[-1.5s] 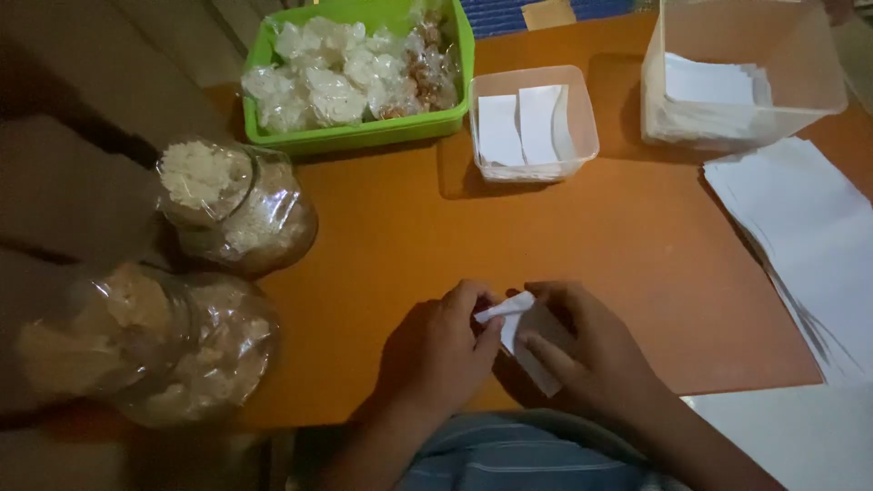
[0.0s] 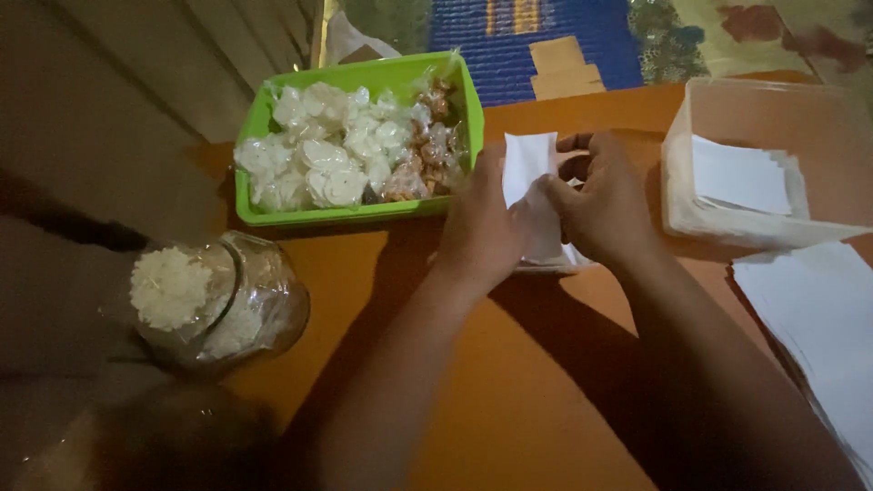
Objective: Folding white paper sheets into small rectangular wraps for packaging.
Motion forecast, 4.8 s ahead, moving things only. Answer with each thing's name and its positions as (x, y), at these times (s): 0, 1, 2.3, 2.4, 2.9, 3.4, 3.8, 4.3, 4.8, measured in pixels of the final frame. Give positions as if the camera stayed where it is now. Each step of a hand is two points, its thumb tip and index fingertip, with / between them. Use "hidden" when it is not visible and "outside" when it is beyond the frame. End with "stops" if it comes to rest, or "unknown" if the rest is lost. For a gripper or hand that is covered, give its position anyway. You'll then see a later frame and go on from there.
small folded white paper wrap: (532, 194) (526, 208) (528, 220) (528, 219) (523, 221) (519, 224) stops
left hand: (527, 188)/(506, 136) (508, 216)/(510, 208) (514, 240)/(505, 219) (515, 242)/(506, 222) (511, 227)/(515, 211) (603, 341)/(599, 304) (488, 373)/(482, 396) (495, 361)/(486, 369) (672, 405)/(652, 396)
right hand: (549, 175)/(567, 143) (532, 211)/(525, 201) (550, 229)/(524, 205) (545, 226)/(519, 206) (537, 201)/(524, 184) (644, 301)/(618, 275) (541, 410)/(540, 404) (549, 386)/(533, 373) (778, 395)/(788, 370)

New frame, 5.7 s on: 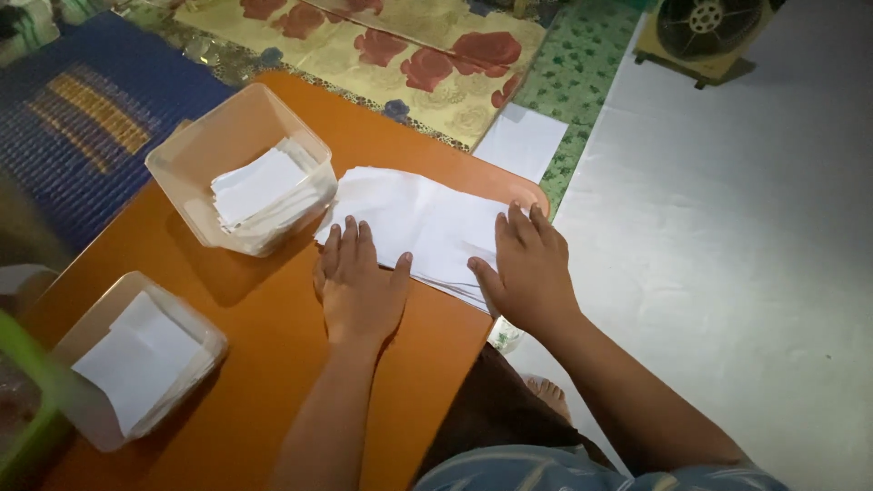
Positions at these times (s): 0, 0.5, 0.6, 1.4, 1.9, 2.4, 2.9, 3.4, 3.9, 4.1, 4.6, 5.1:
left hand: (406, 254)/(366, 228) (404, 255)/(374, 234) (406, 255)/(376, 235) (455, 289)/(404, 219) (427, 280)/(406, 231) (421, 276)/(416, 240) (383, 275)/(393, 264) (386, 283)/(399, 272) (392, 285)/(400, 280) (396, 285)/(402, 279) (403, 283)/(403, 270) (363, 287)/(369, 270)
right hand: (472, 257)/(501, 221) (478, 255)/(484, 248) (479, 256)/(482, 253) (487, 247)/(490, 252) (484, 261)/(489, 262) (500, 258)/(502, 263) (458, 300)/(481, 260) (451, 301)/(458, 267) (457, 308)/(457, 273) (450, 320)/(450, 273) (482, 281)/(477, 278) (506, 278)/(498, 285)

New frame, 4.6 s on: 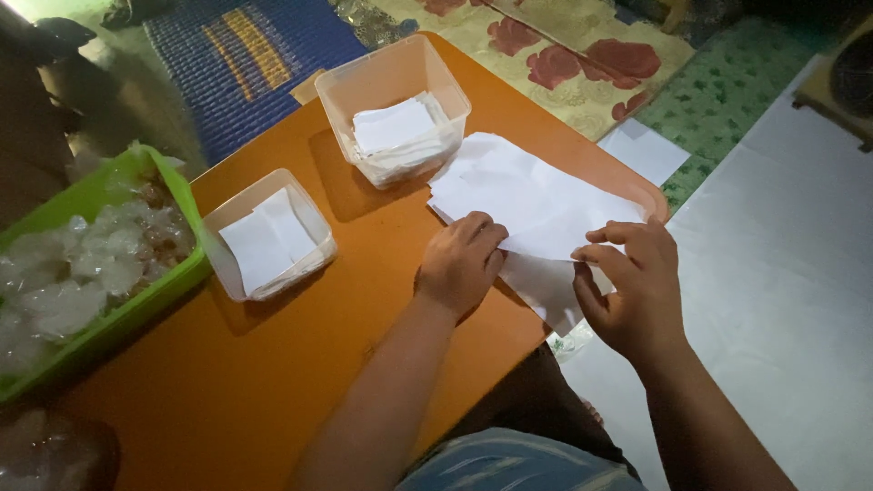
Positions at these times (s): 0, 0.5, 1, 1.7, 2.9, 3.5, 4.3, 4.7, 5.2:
white paper sheet: (540, 205) (543, 213) (442, 311) (306, 415) (315, 408) (313, 408) (309, 412) (305, 412) (316, 408)
left hand: (499, 247)/(502, 235) (467, 236)/(478, 221) (337, 332)/(333, 319) (176, 466)/(185, 462) (211, 459)/(207, 457) (360, 440)/(320, 387) (357, 447)/(319, 391) (357, 445)/(310, 391) (304, 431)/(249, 402)
right hand: (581, 263)/(578, 258) (615, 259)/(607, 261) (521, 268)/(515, 262) (365, 325)/(378, 314) (358, 331)/(365, 326) (342, 336)/(355, 311) (348, 412)/(327, 352) (332, 416)/(323, 349) (345, 391)/(350, 327)

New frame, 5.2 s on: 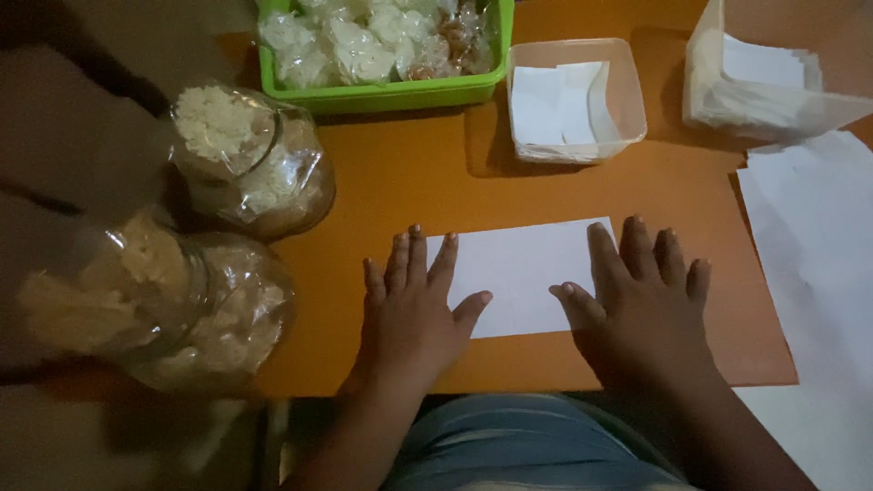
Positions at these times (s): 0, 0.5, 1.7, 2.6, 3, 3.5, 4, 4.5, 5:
white paper sheet: (513, 281) (515, 283) (509, 283) (512, 279) (508, 282) (507, 338) (510, 337) (512, 290) (517, 267)
left hand: (485, 292)/(450, 234) (503, 330)/(498, 251) (494, 308)/(456, 242) (477, 317)/(457, 249) (452, 392)/(458, 307) (441, 398)/(449, 386) (433, 384)/(436, 386) (419, 301)/(430, 294) (426, 272)/(422, 250)
right hand: (564, 287)/(597, 234) (494, 329)/(504, 252) (556, 295)/(600, 238) (563, 295)/(592, 230) (579, 373)/(598, 271) (593, 409)/(595, 368) (623, 390)/(614, 358) (609, 340)/(628, 327) (624, 263)/(618, 247)

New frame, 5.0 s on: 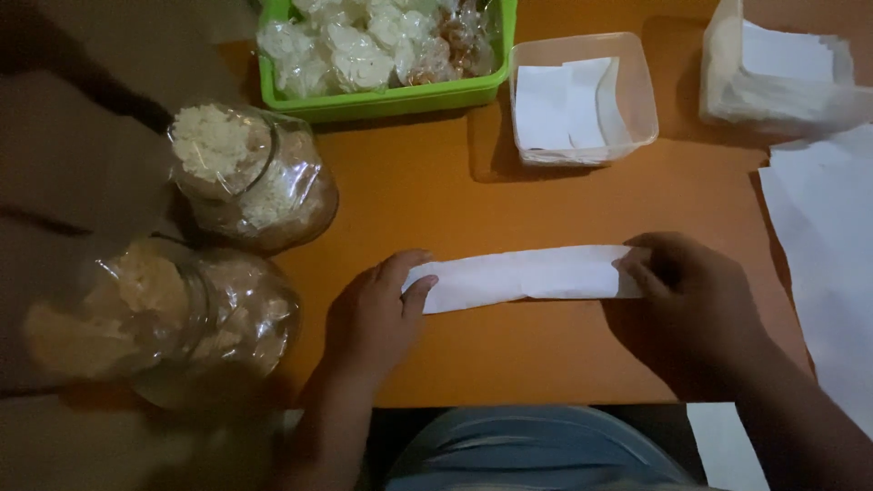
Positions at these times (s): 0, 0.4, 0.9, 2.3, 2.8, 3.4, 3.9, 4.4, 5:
left hand: (428, 282)/(425, 258) (432, 281)/(426, 256) (438, 281)/(427, 251) (535, 364)/(509, 283) (532, 358)/(507, 284) (536, 362)/(509, 285) (521, 376)/(510, 286) (493, 347)/(452, 277) (467, 349)/(439, 284)
right hand: (634, 270)/(627, 253) (630, 261)/(634, 243) (617, 254)/(629, 238) (514, 374)/(527, 283) (534, 362)/(571, 280) (579, 342)/(630, 269) (499, 368)/(519, 278) (512, 358)/(520, 275) (518, 358)/(528, 269)

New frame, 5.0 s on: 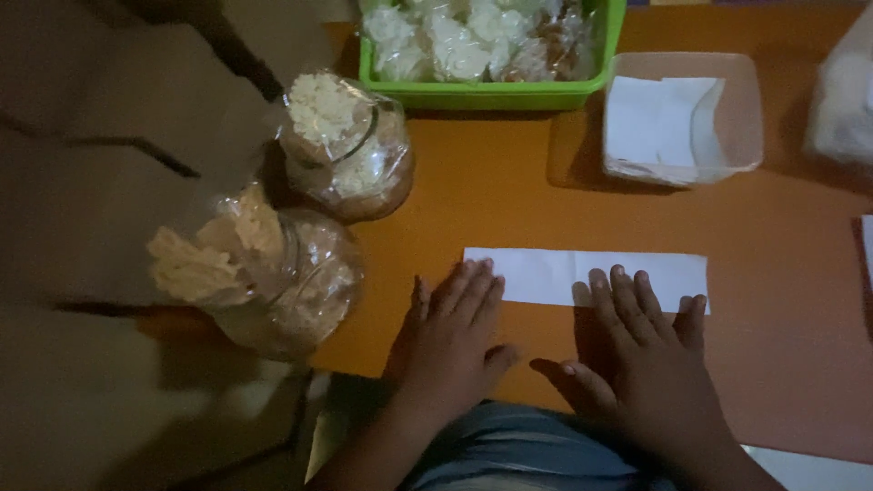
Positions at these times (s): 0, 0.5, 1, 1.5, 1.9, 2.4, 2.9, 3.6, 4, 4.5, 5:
white paper sheet: (584, 280) (580, 290) (580, 316) (581, 398) (588, 359) (598, 277) (590, 269) (610, 267) (634, 268) (658, 263) (659, 274)
left hand: (519, 347)/(500, 278) (518, 381)/(507, 301) (488, 383)/(491, 313) (480, 392)/(480, 397) (485, 339)/(477, 333) (496, 258)/(488, 252) (499, 255)/(482, 234) (547, 232)/(526, 201) (640, 225)/(630, 195) (658, 222)/(645, 192) (591, 252)/(586, 250)
right hand: (570, 366)/(596, 278) (613, 386)/(647, 306) (655, 393)/(670, 352) (686, 440)/(693, 415) (724, 389)/(725, 371) (689, 302)/(698, 277) (618, 329)/(667, 253) (605, 335)/(653, 262) (606, 332)/(650, 260) (607, 336)/(643, 312) (613, 332)/(642, 317)

